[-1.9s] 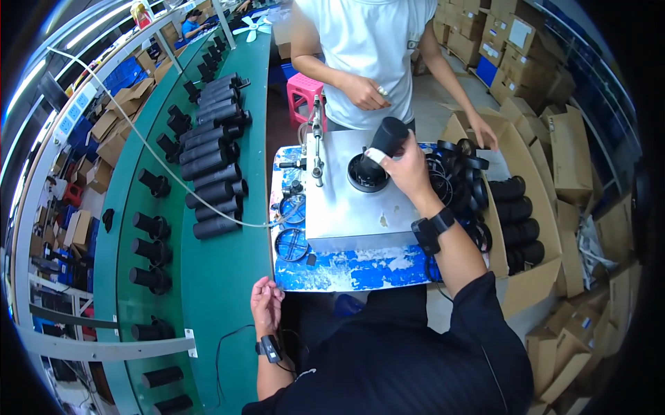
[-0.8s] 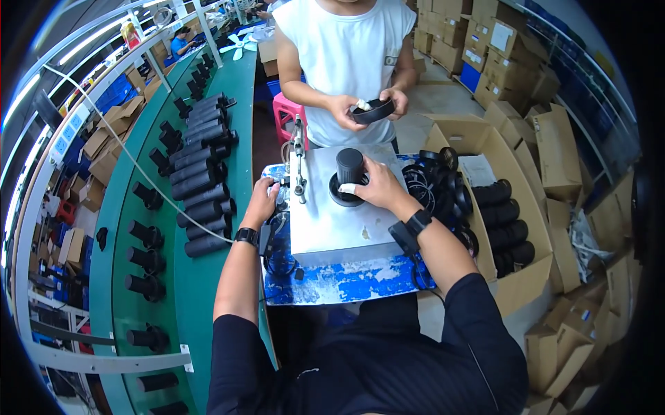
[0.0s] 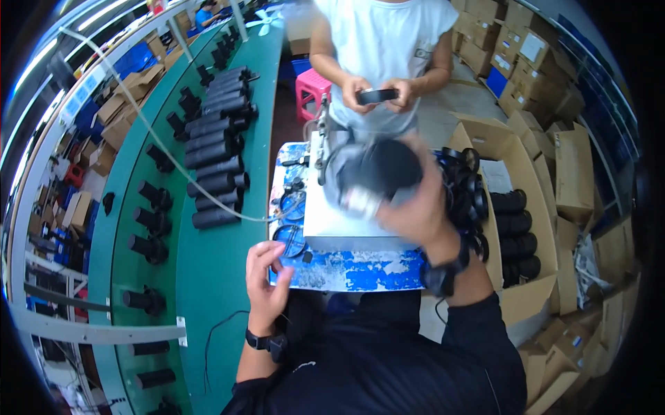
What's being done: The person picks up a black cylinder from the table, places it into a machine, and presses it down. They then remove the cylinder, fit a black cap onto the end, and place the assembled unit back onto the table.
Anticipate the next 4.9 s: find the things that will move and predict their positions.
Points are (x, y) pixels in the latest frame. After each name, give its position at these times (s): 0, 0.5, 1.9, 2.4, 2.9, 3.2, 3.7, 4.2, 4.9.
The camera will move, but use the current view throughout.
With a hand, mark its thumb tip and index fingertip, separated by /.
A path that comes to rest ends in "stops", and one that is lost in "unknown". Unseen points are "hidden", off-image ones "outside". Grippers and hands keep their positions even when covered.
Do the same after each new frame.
black cylinder: (379, 174) (304, 291) (119, 256) (145, 245) stops
black cylinder: (151, 348) (151, 348) hidden hidden (160, 289) (255, 268) (397, 221) (377, 157) (382, 159)
left hand: (295, 267)/(281, 244) (310, 318)/(307, 315) (142, 241)/(130, 237) (129, 283)/(126, 288) (148, 279)/(136, 274) (243, 252)/(241, 224) (287, 279)/(288, 271) (285, 280)/(286, 274) (293, 168)/(297, 163)
right hand: (357, 190)/(380, 146) (308, 298)/(301, 297) (340, 275)/(341, 273) (339, 273)/(340, 272) (340, 279)/(340, 277) (304, 292)/(300, 262) (378, 236)/(392, 197) (370, 161)/(389, 140) (377, 173)/(373, 143)

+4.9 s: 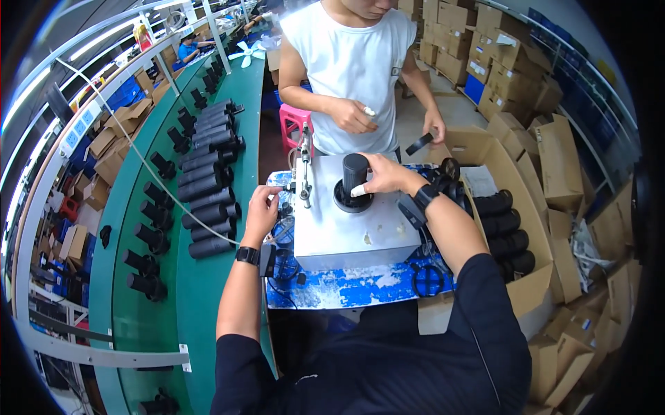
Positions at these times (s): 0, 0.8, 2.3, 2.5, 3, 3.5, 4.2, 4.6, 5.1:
black cylinder: (354, 178) (355, 176) (389, 116) (261, 293) (228, 320) (139, 294) (147, 273) stops
black cylinder: (156, 341) (156, 341) (156, 341) (156, 341) (156, 341) (156, 341) (176, 291) (343, 287) (355, 293)
left hand: (277, 196)/(280, 191) (274, 206)/(278, 199) (268, 290)/(258, 274) (279, 317)/(258, 301) (286, 334)/(278, 326) (143, 288)/(127, 280) (197, 296)/(182, 278) (259, 284)/(261, 279) (256, 296)/(263, 296)
right hand: (355, 193)/(348, 165) (350, 182)/(347, 156) (368, 133)/(378, 96) (304, 297)/(297, 264) (287, 313)/(281, 304) (336, 289)/(333, 287) (326, 299)/(322, 290) (342, 316)/(343, 282) (353, 315)/(360, 286)

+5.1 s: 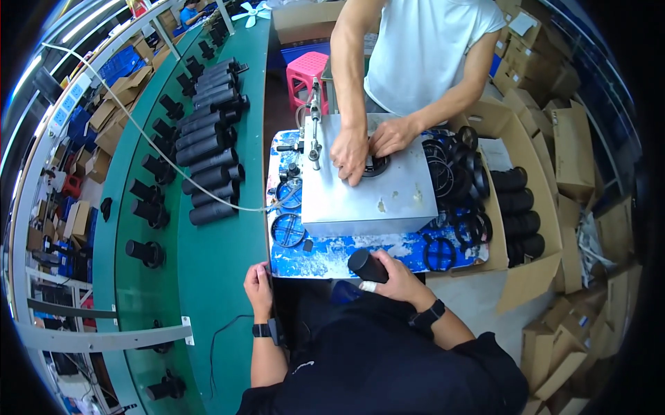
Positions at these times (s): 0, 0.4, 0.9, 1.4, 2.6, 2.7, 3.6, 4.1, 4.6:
black cylinder: (368, 269) (396, 209) (373, 137) (372, 142) (376, 140) (382, 138) (217, 268) (148, 260) (148, 242)
left hand: (261, 266)/(268, 264) (263, 267)/(270, 266) (265, 264)/(272, 264) (266, 265)/(272, 264) (276, 192)/(273, 178) (280, 209)/(279, 195) (231, 278)/(207, 265) (152, 256)/(132, 251) (217, 229)/(205, 205)
right hand: (363, 288)/(371, 256) (386, 230)/(397, 186) (366, 144)/(382, 122) (368, 159)/(367, 126) (365, 144)/(382, 118) (369, 135)/(387, 107) (320, 269)/(319, 263) (346, 259)/(344, 256) (344, 261)/(343, 258)

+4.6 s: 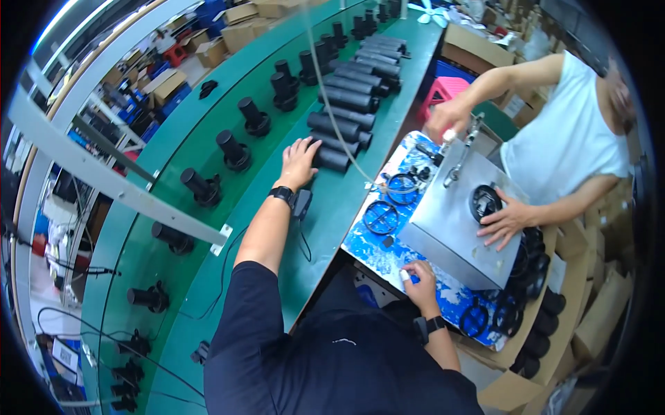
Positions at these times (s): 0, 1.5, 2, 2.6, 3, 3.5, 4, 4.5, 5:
black cylinder: (326, 158) (502, 226) (495, 193) (496, 195) (494, 195) (582, 178) (330, 230) (167, 257) (180, 232)
left hand: (315, 171)/(321, 144) (329, 229)/(331, 223) (327, 228)/(329, 224) (380, 201)/(383, 196) (421, 151)/(417, 146) (364, 235)/(369, 226) (338, 236)/(324, 205) (161, 241)/(145, 235) (160, 223)/(150, 218)
right hand: (405, 273)/(407, 270) (490, 233)/(504, 218) (487, 196)/(509, 186) (484, 202)/(507, 188) (483, 200)/(503, 189) (564, 185)/(574, 168) (367, 266)/(380, 234) (408, 270)/(408, 266) (406, 270)/(406, 268)

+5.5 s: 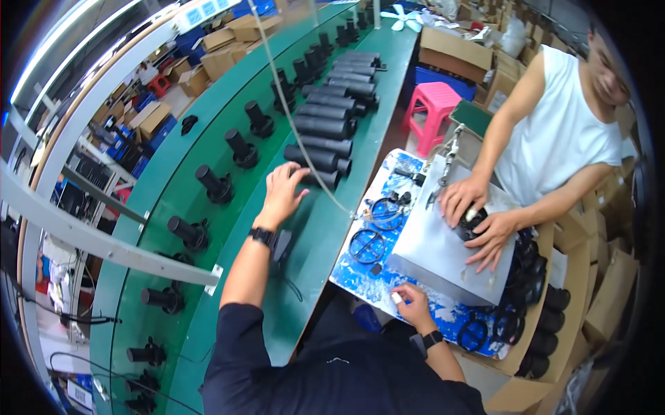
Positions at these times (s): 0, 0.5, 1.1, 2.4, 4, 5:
black cylinder: (315, 178) (306, 173) (363, 290) (401, 314) (496, 210) (483, 215)
left hand: (305, 192)/(309, 172) (308, 181)/(307, 160) (367, 263)/(378, 256) (310, 269)/(314, 264) (310, 269)/(313, 264) (406, 168)/(401, 165)
right hand: (394, 295)/(393, 292) (394, 297)/(393, 294) (364, 301)/(363, 272) (394, 318)/(399, 304) (484, 212)/(508, 201) (471, 219)/(489, 209)

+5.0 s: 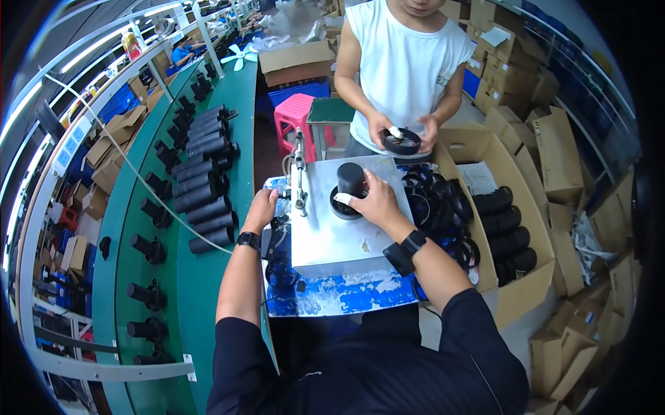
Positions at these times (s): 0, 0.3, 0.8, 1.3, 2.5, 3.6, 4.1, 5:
black cylinder: (350, 186) (351, 184) (358, 170) (251, 322) (155, 248) (157, 232) stops
black cylinder: (212, 240) (212, 240) (212, 240) (212, 240) (212, 240) (231, 306) (357, 274) (353, 181)
left hand: (277, 189)/(274, 188) (275, 191)/(271, 189) (274, 276)/(269, 261) (272, 320)/(245, 298) (154, 237)/(143, 236) (218, 305)/(226, 297) (270, 309)/(255, 293) (263, 271)/(264, 261)
right hand: (345, 196)/(359, 176) (345, 195)/(359, 174) (349, 173)/(359, 150) (277, 323)/(264, 298) (320, 297)/(317, 295) (289, 306)/(276, 289) (350, 291)/(348, 256) (345, 194)/(354, 164)

